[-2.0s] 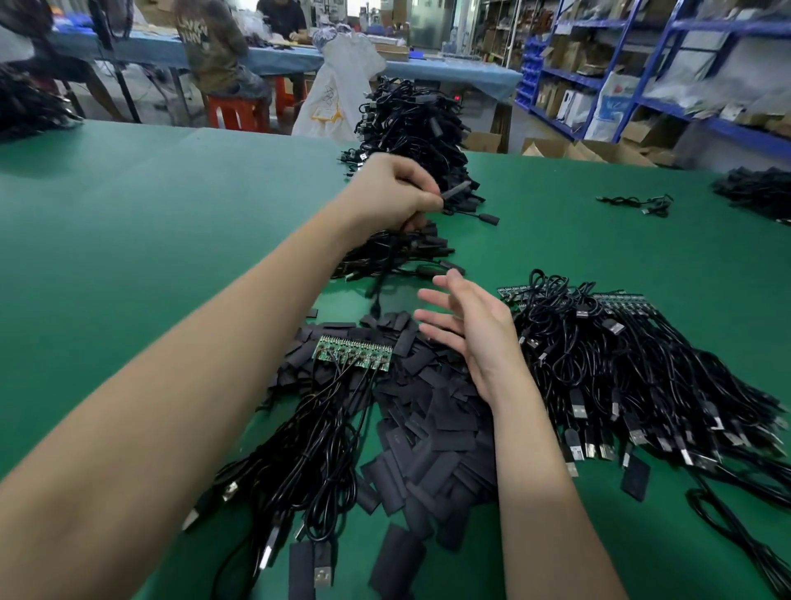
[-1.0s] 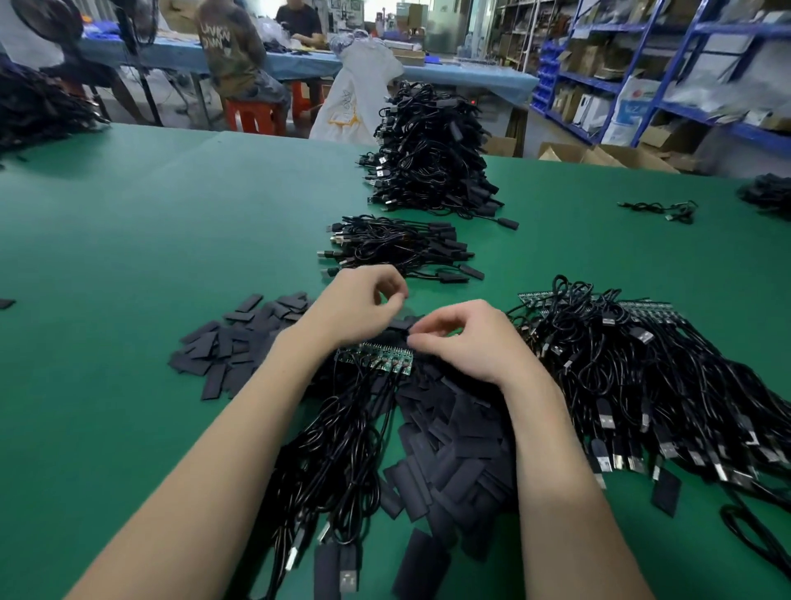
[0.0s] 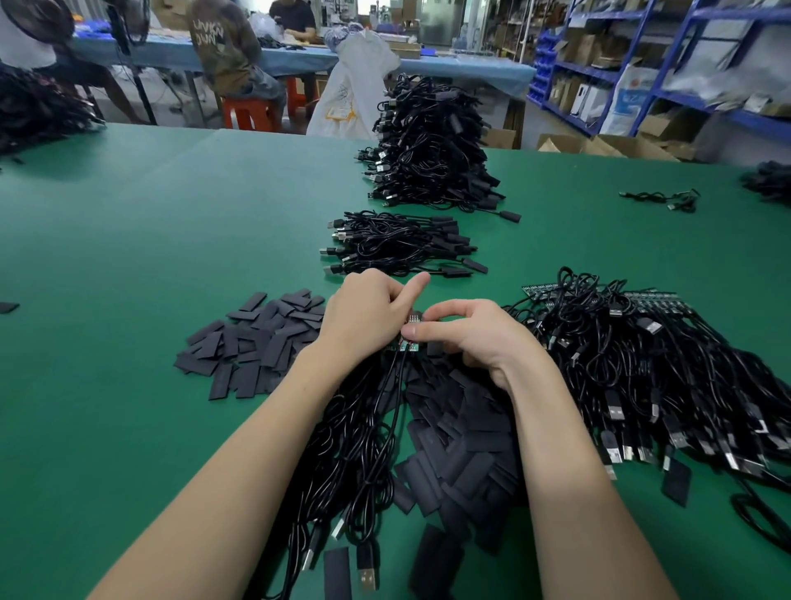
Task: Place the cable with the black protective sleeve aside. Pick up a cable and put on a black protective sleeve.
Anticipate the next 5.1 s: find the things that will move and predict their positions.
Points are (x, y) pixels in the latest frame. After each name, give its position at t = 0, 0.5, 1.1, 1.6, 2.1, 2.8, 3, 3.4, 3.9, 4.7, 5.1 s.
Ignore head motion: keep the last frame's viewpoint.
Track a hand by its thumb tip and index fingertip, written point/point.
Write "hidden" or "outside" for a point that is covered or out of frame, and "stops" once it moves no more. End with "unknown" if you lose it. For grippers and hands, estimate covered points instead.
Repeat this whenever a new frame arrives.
bunch of USB cables on green circuit board strip: (355, 433) (351, 432) (337, 437) stops
black USB cable with small circuit board: hidden hidden (406, 429) (400, 425) (393, 413) (398, 422) (398, 423) (398, 426) (399, 425) (394, 413) (395, 402)
black protective sleeve: hidden hidden hidden hidden hidden (425, 308) (424, 312) (454, 295) (470, 282) (465, 290) (463, 292)
left hand: (426, 272)/(394, 324) (430, 259)/(410, 325) (420, 274)/(415, 288) (404, 300)/(403, 294) (394, 308)/(391, 288) (414, 312)/(410, 296) (420, 316)/(416, 299) (424, 324)/(429, 304) (435, 327)/(447, 299) (434, 318)/(436, 295) (442, 314)/(437, 293)
right hand: (396, 330)/(411, 323) (400, 327)/(417, 326) (434, 298)/(441, 295) (420, 343)/(416, 331) (393, 365)/(410, 360) (421, 311)/(433, 312) (415, 323)/(428, 320) (443, 294)/(439, 285) (467, 281)/(471, 281) (464, 288)/(455, 285) (462, 288)/(455, 285)

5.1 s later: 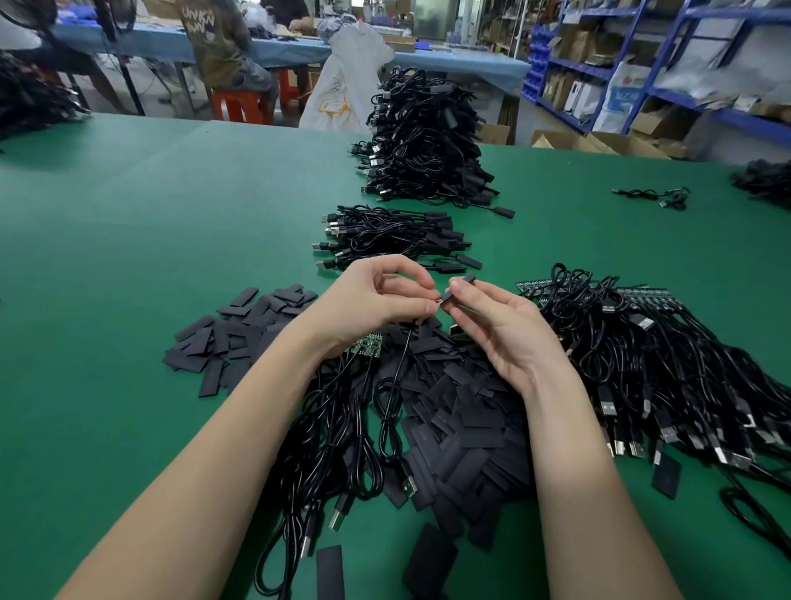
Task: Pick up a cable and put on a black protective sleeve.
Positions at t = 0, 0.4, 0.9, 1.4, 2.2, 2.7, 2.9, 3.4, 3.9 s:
black USB cable with small circuit board: (389, 398) (392, 389) (390, 386) (389, 383) stops
left hand: (436, 310)/(432, 289) (434, 310)/(434, 302) (434, 306)/(431, 301) (438, 298)/(435, 294) (436, 296)/(435, 291) (436, 291)/(433, 288) (437, 289)/(434, 287) (432, 294)/(424, 286) (431, 296)/(426, 290)
right hand: (457, 284)/(450, 281) (462, 277)/(461, 278) (449, 280)/(453, 281) (459, 277)/(454, 275) (456, 276)/(451, 274) (458, 279)/(452, 268) (457, 282)/(452, 268) (447, 285)/(440, 275) (448, 273)/(451, 251)

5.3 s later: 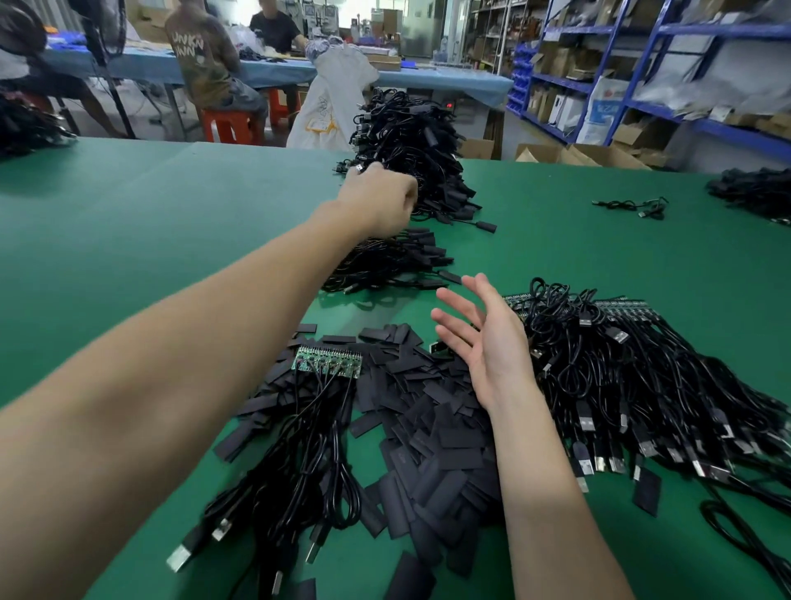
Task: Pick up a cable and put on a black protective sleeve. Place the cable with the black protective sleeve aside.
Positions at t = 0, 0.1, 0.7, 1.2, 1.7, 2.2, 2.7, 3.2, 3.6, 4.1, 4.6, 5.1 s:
bunch of USB cables on green circuit board strip: (297, 452) (297, 452) (299, 462) (300, 465) (304, 467) (306, 466) (306, 466) (310, 460) (311, 461) (304, 459) (282, 477) (282, 477)
left hand: (400, 198)/(406, 205) (400, 209)/(406, 210) (361, 318)/(341, 344) (358, 315)/(334, 347) (372, 277)/(335, 330) (380, 266)/(352, 327) (380, 271)/(347, 328) (374, 262)/(354, 327) (378, 263)/(358, 331) (373, 255)/(347, 330) (392, 335)/(390, 331) (386, 333)/(386, 328)
right hand: (477, 275)/(459, 276) (474, 277)/(458, 278) (390, 312)/(386, 317) (334, 375)/(347, 348) (352, 343)/(362, 337) (361, 343)/(375, 340) (363, 347)/(371, 342) (358, 340)/(365, 335) (362, 345)/(376, 339) (359, 338)/(371, 333) (405, 325)/(400, 331) (414, 393)/(406, 370)

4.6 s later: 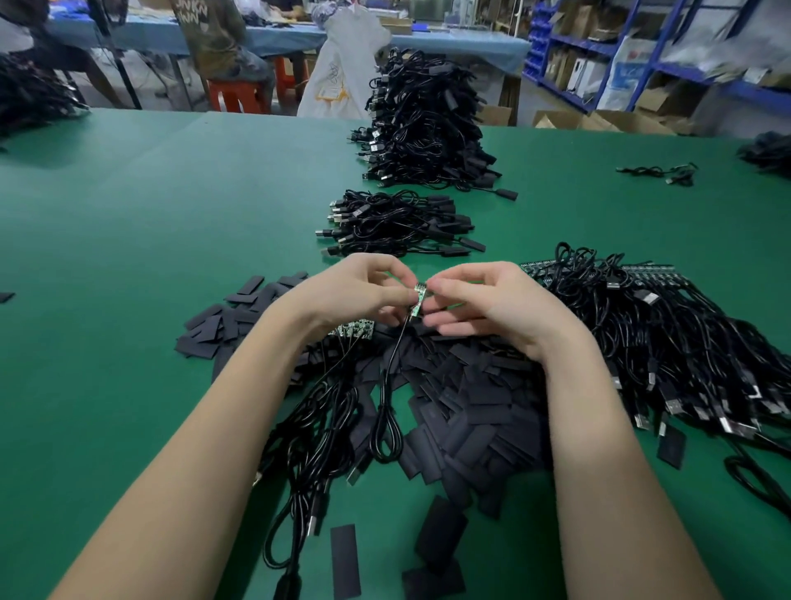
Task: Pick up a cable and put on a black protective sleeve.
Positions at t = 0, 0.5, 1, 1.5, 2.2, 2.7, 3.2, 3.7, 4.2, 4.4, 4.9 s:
left hand: (418, 298)/(415, 294) (411, 295)/(411, 290) (410, 294)/(410, 288) (418, 285)/(420, 278) (419, 285)/(421, 276) (395, 289)/(391, 284) (397, 287)/(393, 282) (400, 290)/(397, 285) stops
right hand: (431, 287)/(426, 293) (439, 353)/(431, 331) (422, 340)/(421, 334) (422, 286)/(429, 280) (429, 282)/(430, 270) (422, 312)/(427, 311) (429, 320)/(430, 315) (436, 320)/(441, 315) (420, 334)/(431, 321) (422, 324)/(422, 294) (423, 316)/(427, 294)

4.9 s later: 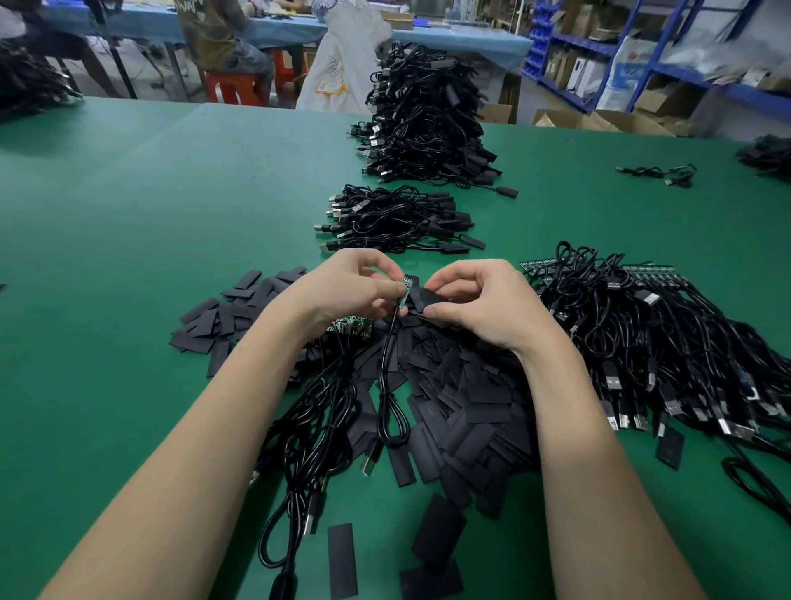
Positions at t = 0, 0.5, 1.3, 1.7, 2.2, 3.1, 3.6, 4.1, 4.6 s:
black USB cable with small circuit board: (388, 386) (390, 388) (395, 393) (399, 395) (396, 393) (406, 367) (409, 356) stops
black protective sleeve: (433, 299) (452, 272) (455, 269) (463, 264) (464, 267) (453, 273) (458, 263) (463, 262) (457, 259)
left hand: (405, 287)/(401, 282) (421, 290)/(418, 286) (439, 293)/(438, 288) (447, 290)/(448, 282) (448, 290)/(455, 284) (445, 295)/(434, 291) (446, 282)/(437, 283) stops
right hand: (424, 313)/(428, 291) (435, 282)/(442, 272) (453, 259)/(457, 253) (468, 247)/(467, 246) (470, 247)/(465, 247) (450, 252)/(452, 261) (460, 253)/(454, 255) (461, 259)/(456, 257) (449, 258)/(450, 251)

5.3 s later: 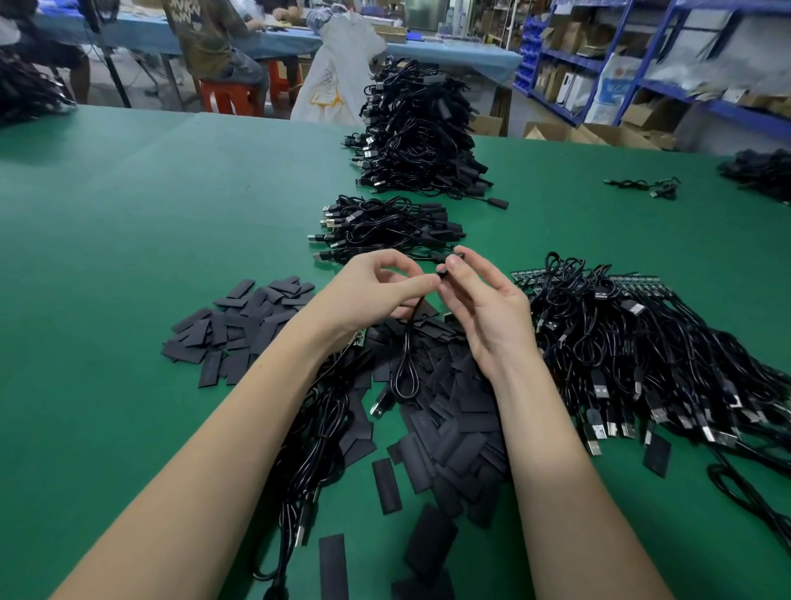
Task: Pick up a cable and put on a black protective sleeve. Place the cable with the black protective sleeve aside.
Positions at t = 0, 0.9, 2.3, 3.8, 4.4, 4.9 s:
bunch of USB cables on green circuit board strip: (314, 438) (314, 438) (330, 411) (341, 421) stops
black USB cable with small circuit board: (405, 353) (399, 229) hidden hidden hidden hidden
black protective sleeve: (450, 265) (456, 211) hidden hidden hidden hidden
black protective sleeve: hidden hidden hidden hidden (420, 357) (412, 307)
left hand: (436, 283)/(424, 284) (427, 187)/(430, 188) (390, 297)/(389, 289) (392, 292)/(392, 283) (404, 300)/(404, 289) (409, 302)/(411, 292)
right hand: (447, 263)/(452, 250) (477, 259)/(467, 262) (389, 284)/(391, 283) (412, 399)/(407, 382) (421, 338)/(420, 343) (405, 297)/(415, 291)

